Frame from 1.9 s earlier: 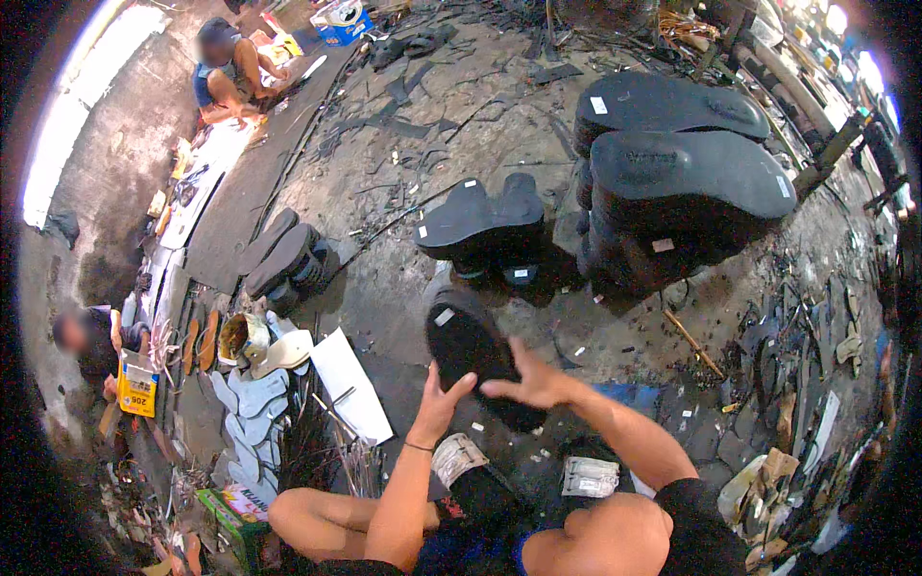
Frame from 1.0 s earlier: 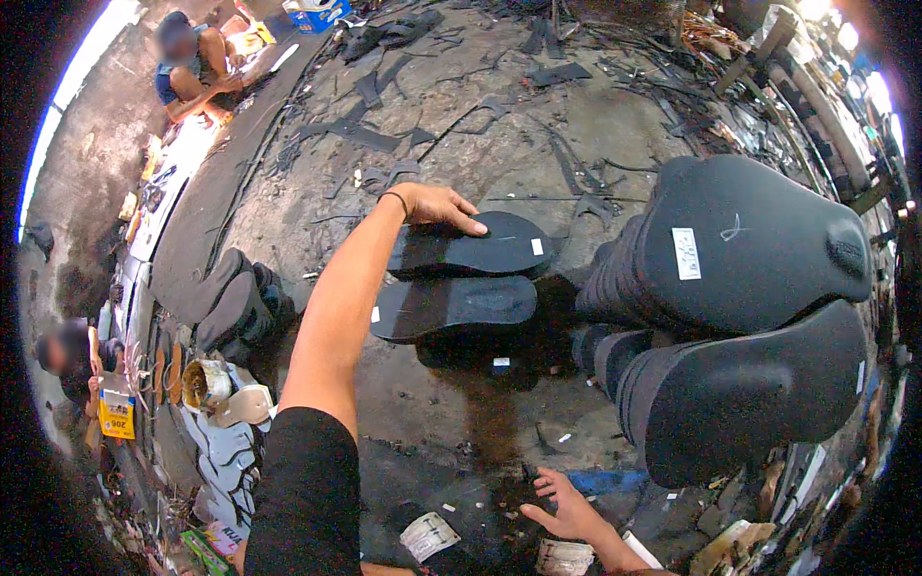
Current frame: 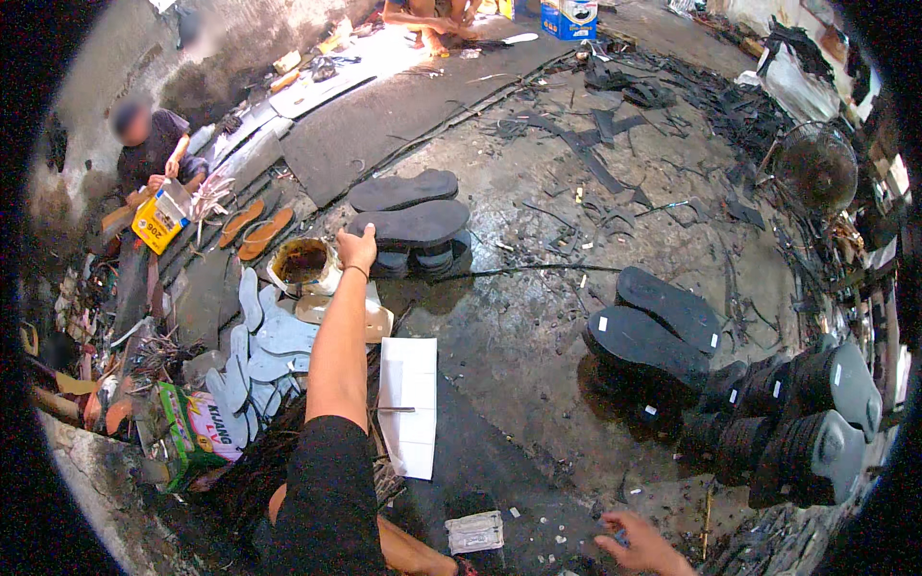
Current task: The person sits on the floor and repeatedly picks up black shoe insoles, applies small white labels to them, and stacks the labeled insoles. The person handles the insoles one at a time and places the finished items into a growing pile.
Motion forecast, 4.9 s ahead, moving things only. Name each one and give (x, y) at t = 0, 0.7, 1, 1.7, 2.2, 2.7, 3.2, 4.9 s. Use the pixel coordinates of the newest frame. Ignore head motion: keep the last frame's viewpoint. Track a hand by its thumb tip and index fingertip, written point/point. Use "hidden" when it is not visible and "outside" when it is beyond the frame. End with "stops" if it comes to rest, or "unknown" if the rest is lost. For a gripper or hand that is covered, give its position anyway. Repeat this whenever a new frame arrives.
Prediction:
white label sheet: outside outside outside outside outside outside outside (646, 529)
stack of black insoles: (411, 223) (537, 340) (504, 372) (452, 416) stops
stack of black insoles: hidden (435, 239) (435, 239) (431, 213) (533, 397) (647, 519) (687, 503) (645, 575)
left hand: (371, 223)/(339, 231) (379, 219)/(357, 223) (377, 181)/(358, 192) (433, 237)/(430, 257) (479, 419)/(466, 395) (576, 473)/(571, 449) (674, 515)/(703, 488) (618, 533)/(616, 526)
right hand: (594, 545)/(606, 518) (528, 403)/(553, 384) (515, 403)/(541, 380) (469, 448)/(495, 418) (515, 424)/(533, 400) (634, 542)/(678, 497) (610, 515)/(659, 495) (629, 550)/(631, 546)

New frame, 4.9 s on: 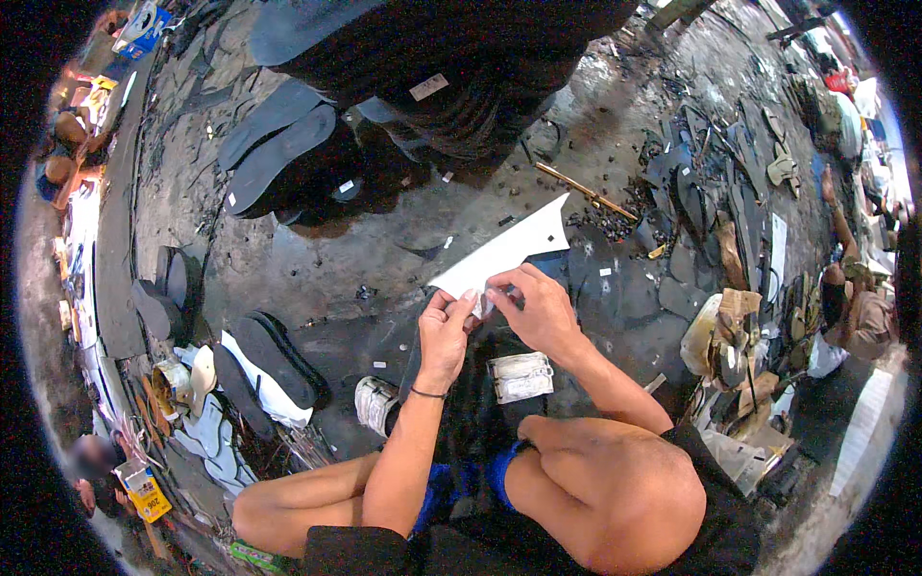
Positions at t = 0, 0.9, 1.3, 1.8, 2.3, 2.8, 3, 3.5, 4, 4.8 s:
white label sheet: (504, 256) (503, 244) (505, 234) (522, 229) (590, 259) (634, 283) stops
stack of black insoles: (429, 353) (429, 353) (429, 353) (429, 353) (429, 353) (447, 315) (449, 309) (455, 310) (458, 322) (461, 301)
black insole: hidden hidden hidden hidden hidden hidden hidden hidden (381, 315) (397, 298)
left hand: (468, 291)/(466, 285) (467, 290)/(462, 281) (475, 283)/(478, 277) (471, 292)/(473, 297) (497, 375)/(502, 363) (470, 346)/(412, 317) (491, 328)/(457, 283) (486, 329)/(438, 275) (449, 308)/(396, 267) (491, 311)/(459, 269)
right hand: (494, 295)/(497, 288) (490, 298)/(483, 268) (494, 296)/(494, 260) (492, 300)/(489, 267) (546, 290)/(563, 246) (482, 280)/(493, 246) (473, 278)/(480, 242) (470, 276)/(481, 251) (474, 267)/(487, 251) (467, 262)/(480, 255)

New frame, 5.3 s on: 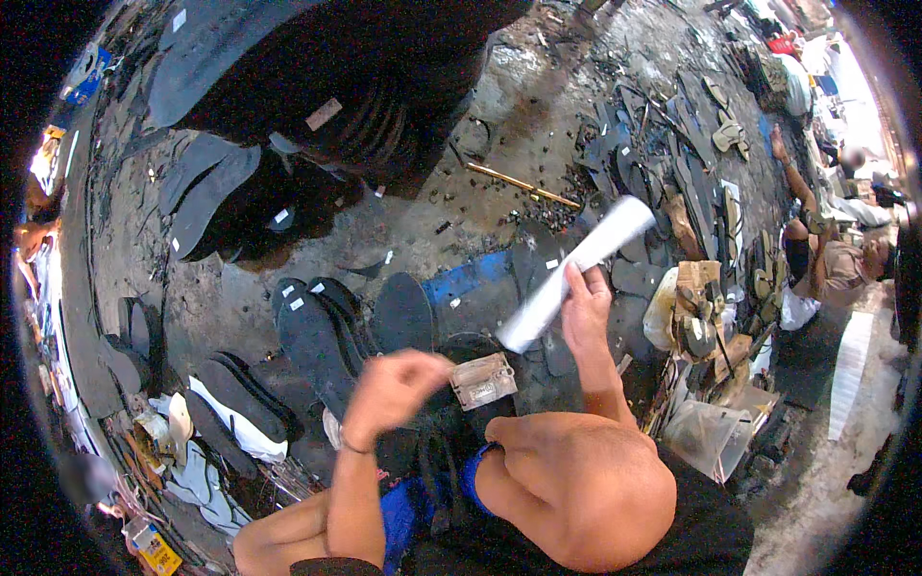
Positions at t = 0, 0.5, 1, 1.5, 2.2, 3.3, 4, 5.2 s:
white label sheet: (576, 274) (449, 313) (450, 302) (451, 302) (495, 307) (518, 356) stops
stack of black insoles: (248, 395) (248, 395) (248, 395) (248, 395) (248, 395) (248, 395) hidden (274, 305)
stack of black insoles: (403, 324) (403, 324) (403, 324) (403, 324) (403, 324) (309, 350) (276, 315) (179, 181)
left hand: (441, 379)/(440, 373) (407, 330)/(410, 324) (438, 334)/(437, 326) (432, 328)/(437, 324) (469, 346)/(481, 352) (316, 354)/(304, 358) (285, 311)/(245, 283) (208, 332)/(195, 336)
right hand: (572, 267)/(568, 259) (459, 360)/(469, 362) (453, 333)/(456, 327) (452, 327)/(456, 318) (455, 310)/(465, 285) (330, 374)/(360, 301) (329, 328)/(301, 265) (286, 307)/(282, 272)

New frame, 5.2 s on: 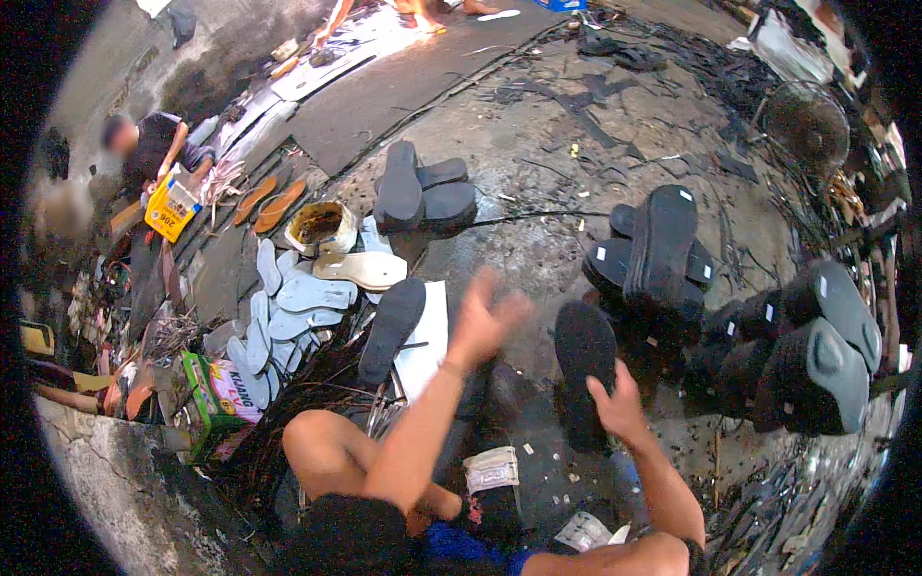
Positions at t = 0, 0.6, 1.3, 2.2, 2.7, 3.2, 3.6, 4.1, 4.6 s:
white label sheet: (619, 537) (619, 537) (619, 537) (619, 537) (614, 555) (674, 493) (673, 458) (668, 454) (671, 450)
stack of black insoles: (585, 367) (587, 429) (631, 407) (607, 465) (590, 479) (590, 479) (590, 479) hidden hidden
black insole: (401, 184) (477, 255) (639, 401) (616, 464) (569, 407) stops
left hand: (522, 305)/(494, 280) (435, 275)/(425, 233) (609, 424)/(595, 380) (605, 497)/(628, 454) (587, 435)/(592, 394) (631, 502)/(632, 491) (629, 456)/(628, 449) (635, 469)/(641, 453) (638, 463)/(637, 454)
right hand: (588, 378)/(604, 356) (599, 452)/(625, 408) (617, 438)/(673, 404) (623, 458)/(623, 462) (588, 558)/(597, 547) (692, 459)/(689, 449) (672, 464)/(676, 460) (655, 478)/(658, 473) (653, 480)/(670, 468)

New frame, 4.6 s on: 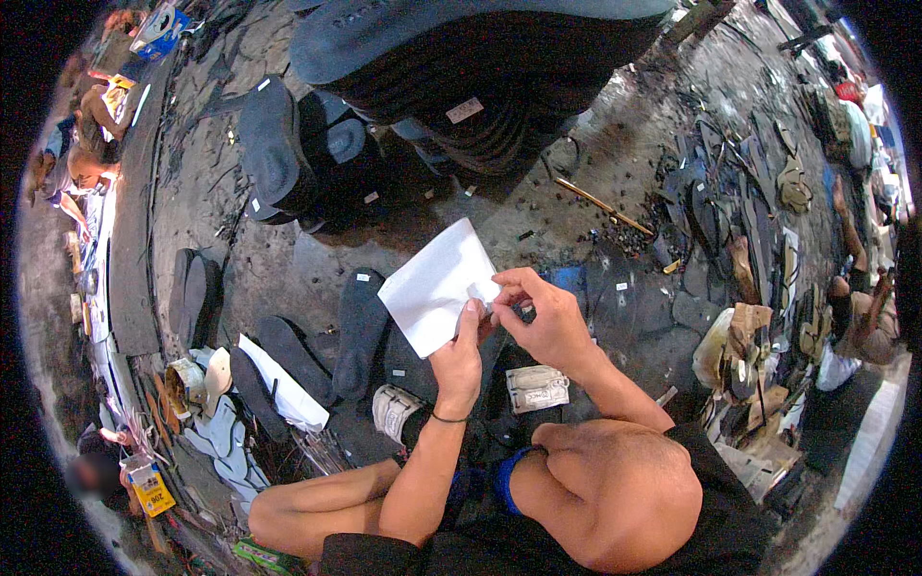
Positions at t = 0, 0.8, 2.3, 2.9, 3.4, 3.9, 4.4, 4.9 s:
white label sheet: (439, 285) (469, 284) (507, 253) (608, 337) stops
stack of black insoles: hidden hidden hidden (469, 322) (459, 333) (459, 333) (459, 333) (453, 312)
black insole: hidden hidden hidden hidden hidden (389, 337) (361, 331) hidden
black insole: hidden hidden hidden hidden hidden hidden (415, 338) (364, 337)
left hand: (472, 304)/(469, 293) (463, 302)/(467, 295) (514, 273)/(512, 265) (499, 338)/(464, 298) (450, 326)/(405, 285) (439, 324)/(390, 285) (445, 322)/(402, 283) (484, 331)/(450, 280)
right hand: (500, 306)/(503, 280) (500, 304)/(496, 264) (537, 291)/(524, 253) (488, 289)/(505, 260) (494, 283)/(508, 261) (491, 278)/(504, 264) (489, 275)/(493, 279) (482, 277)/(501, 269)

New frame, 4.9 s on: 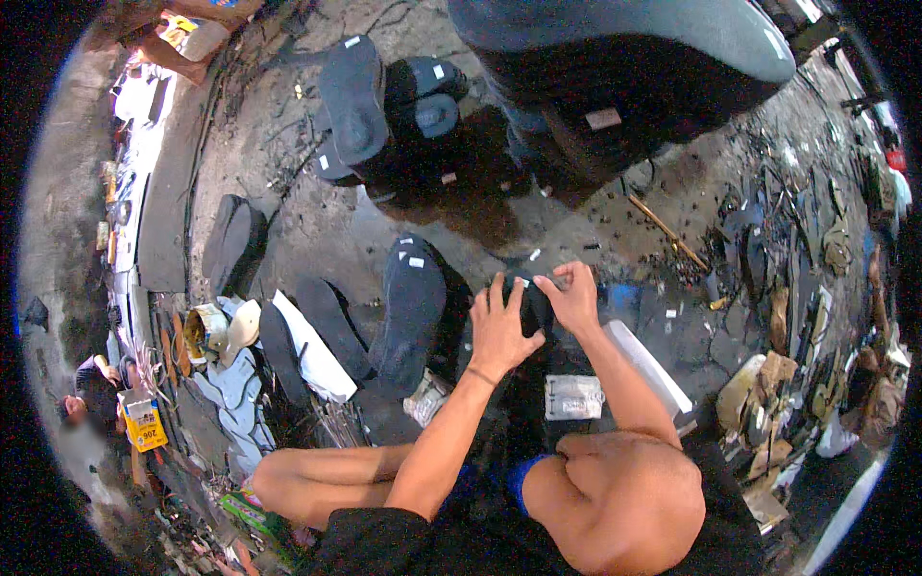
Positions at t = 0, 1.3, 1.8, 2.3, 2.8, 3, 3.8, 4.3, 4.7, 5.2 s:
white label sheet: (648, 367) (648, 367) (648, 367) (648, 367) (648, 367) (648, 367) (648, 367) (648, 367) (631, 366) (638, 312)
stack of black insoles: (519, 310) hidden (337, 168) (350, 104) (343, 111) stops
stack of black insoles: hidden hidden (240, 247) (240, 247) (240, 247) (254, 247) (314, 302) (348, 311) (531, 283) (540, 295)
left hand: (533, 332)/(510, 276) (399, 339)/(368, 277) (327, 221)/(325, 199) (356, 120)/(340, 117) (245, 249)/(237, 265) (229, 278)/(223, 299) (317, 329)/(334, 323) (343, 327)/(334, 297) (530, 330)/(489, 270) (558, 322)/(572, 276)
right hand: (540, 278)/(559, 274) (468, 294)/(437, 241) (409, 259)/(467, 176) (435, 97)/(459, 95) (531, 262)/(538, 234) (574, 313)/(576, 288) (325, 284)/(342, 291) (336, 303)/(377, 259) (641, 376)/(654, 348) (646, 298)/(643, 282)

